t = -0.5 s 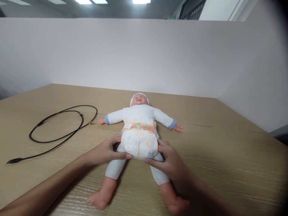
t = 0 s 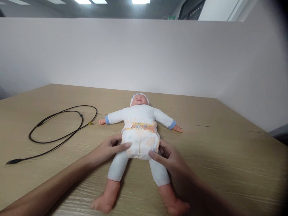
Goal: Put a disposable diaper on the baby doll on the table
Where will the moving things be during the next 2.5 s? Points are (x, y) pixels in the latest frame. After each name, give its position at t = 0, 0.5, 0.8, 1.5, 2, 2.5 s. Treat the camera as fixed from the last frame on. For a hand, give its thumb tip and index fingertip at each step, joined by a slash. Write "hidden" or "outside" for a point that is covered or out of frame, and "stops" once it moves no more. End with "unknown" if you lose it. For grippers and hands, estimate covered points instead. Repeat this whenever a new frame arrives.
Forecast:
left hand: (132, 144)/(136, 140) (130, 140)/(135, 140) (128, 137)/(127, 142) (133, 120)/(129, 121) (130, 120)/(128, 119) (121, 121)/(117, 115)
right hand: (148, 151)/(145, 141) (153, 144)/(148, 139) (154, 144)/(154, 147) (155, 120)/(154, 120) (157, 120)/(158, 119) (164, 126)/(166, 117)

